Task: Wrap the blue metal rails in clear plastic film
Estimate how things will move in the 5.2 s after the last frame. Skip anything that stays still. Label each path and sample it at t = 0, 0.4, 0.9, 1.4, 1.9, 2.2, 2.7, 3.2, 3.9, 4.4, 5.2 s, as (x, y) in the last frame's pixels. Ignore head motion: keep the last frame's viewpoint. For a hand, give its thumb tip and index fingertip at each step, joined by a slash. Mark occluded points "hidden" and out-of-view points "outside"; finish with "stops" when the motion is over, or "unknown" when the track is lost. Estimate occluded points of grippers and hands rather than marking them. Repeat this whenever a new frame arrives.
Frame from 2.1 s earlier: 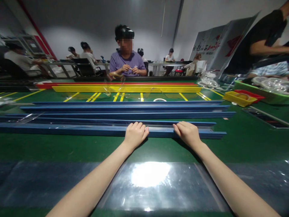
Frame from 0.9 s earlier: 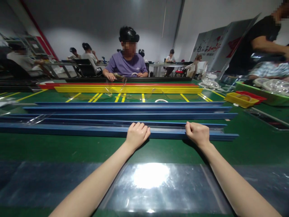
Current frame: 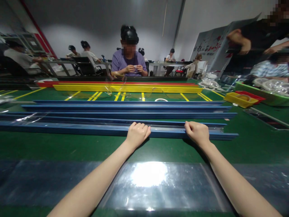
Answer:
blue metal channel rail: (116, 129) (117, 128) (117, 128) (118, 128) (117, 128) (118, 128) (117, 128) (117, 129) (117, 129) (122, 128) (125, 127)
right hand: (186, 123)/(188, 131) (177, 128)/(178, 132) (177, 129)/(175, 131) (177, 131)/(175, 132) (177, 131)/(175, 131) (176, 130)/(177, 132) (176, 129)/(178, 132) (173, 130)/(175, 133) (176, 125)/(178, 130) (180, 126)/(182, 131) (188, 125)/(190, 130)

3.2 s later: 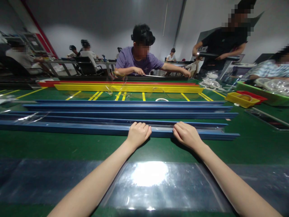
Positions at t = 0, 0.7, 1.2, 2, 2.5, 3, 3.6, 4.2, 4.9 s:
blue metal channel rail: (118, 128) (117, 128) (123, 128) (125, 126) (126, 127) (127, 127) (126, 127) (131, 128) (133, 129)
left hand: (150, 127)/(146, 132) (150, 127)/(146, 132) (150, 128)/(145, 131) (156, 135)/(147, 132) stops
right hand: (174, 129)/(176, 133) (176, 125)/(179, 130) (180, 126)/(183, 131) (189, 125)/(191, 130) (190, 125)/(191, 130) (174, 119)/(178, 127) (173, 123)/(176, 130) (181, 124)/(184, 132) (188, 124)/(190, 132)

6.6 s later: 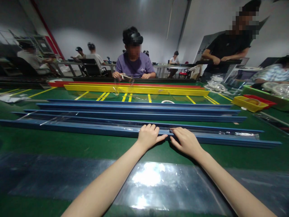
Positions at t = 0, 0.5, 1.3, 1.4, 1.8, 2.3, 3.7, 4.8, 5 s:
blue metal channel rail: (139, 130) (140, 130) (146, 130) (148, 130) (152, 130) (152, 130) (153, 130) (165, 133) (165, 133)
left hand: (167, 135)/(156, 133) (167, 135)/(156, 133) (165, 134)/(160, 130) (165, 134)/(161, 129) (166, 136)/(156, 133) (165, 136)/(156, 134) (166, 136)/(156, 132) (168, 139)/(158, 134) (168, 139)/(158, 135)
right hand: (171, 138)/(170, 133) (171, 136)/(171, 133) (181, 127)/(184, 133) (186, 127)/(188, 133) (201, 126)/(202, 132) (201, 126)/(201, 133) (181, 127)/(184, 133) (202, 128)/(203, 135) (197, 125)/(198, 133)

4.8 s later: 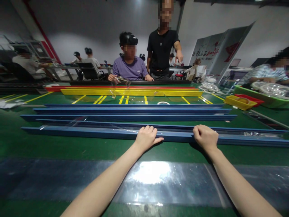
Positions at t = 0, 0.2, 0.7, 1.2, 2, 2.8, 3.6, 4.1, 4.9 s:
blue metal channel rail: (160, 133) (160, 133) (160, 133) (161, 133) (171, 133) (168, 133) (166, 132) stops
left hand: (163, 139)/(153, 135) (163, 139)/(153, 135) (163, 139)/(153, 135) (163, 139)/(153, 135) (156, 138)/(150, 133) (144, 138)/(140, 134) stops
right hand: (195, 127)/(196, 134) (189, 124)/(191, 132) (172, 129)/(175, 135) (172, 129)/(174, 135) (173, 129)/(174, 134) (171, 129)/(174, 135) (162, 127)/(166, 133) (163, 127)/(167, 134) (161, 133)/(160, 130)

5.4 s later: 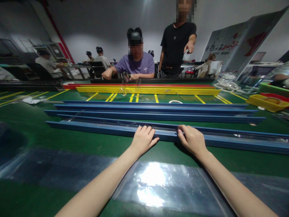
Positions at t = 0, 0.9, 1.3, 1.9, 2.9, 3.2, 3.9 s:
blue metal channel rail: (181, 134) (180, 134) (191, 136) (193, 136) (191, 136) (191, 136) (199, 139)
right hand: (179, 131)/(178, 130) (180, 128)/(183, 135) (193, 128)/(197, 137) (195, 128)/(198, 136) (178, 129)/(181, 136) (181, 129)/(184, 135) (191, 129)/(192, 137)

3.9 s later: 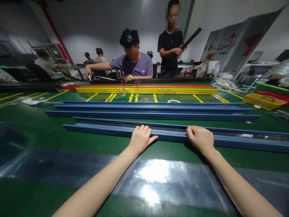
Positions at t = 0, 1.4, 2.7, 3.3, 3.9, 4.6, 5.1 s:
blue metal channel rail: (196, 136) (197, 136) (197, 136) (195, 136) (199, 137) (215, 143) (216, 142)
left hand: (157, 137)/(149, 135) (157, 136)/(151, 133) (157, 136)/(148, 135) (157, 136)/(149, 135) (156, 136)/(150, 134) (158, 140)/(149, 137) (147, 140)/(142, 136)
right hand: (188, 127)/(190, 135) (175, 135)/(174, 134) (174, 135)/(173, 134) (170, 133)/(170, 131) (160, 138)/(162, 124) (178, 143)/(177, 129) (175, 143)/(178, 130)

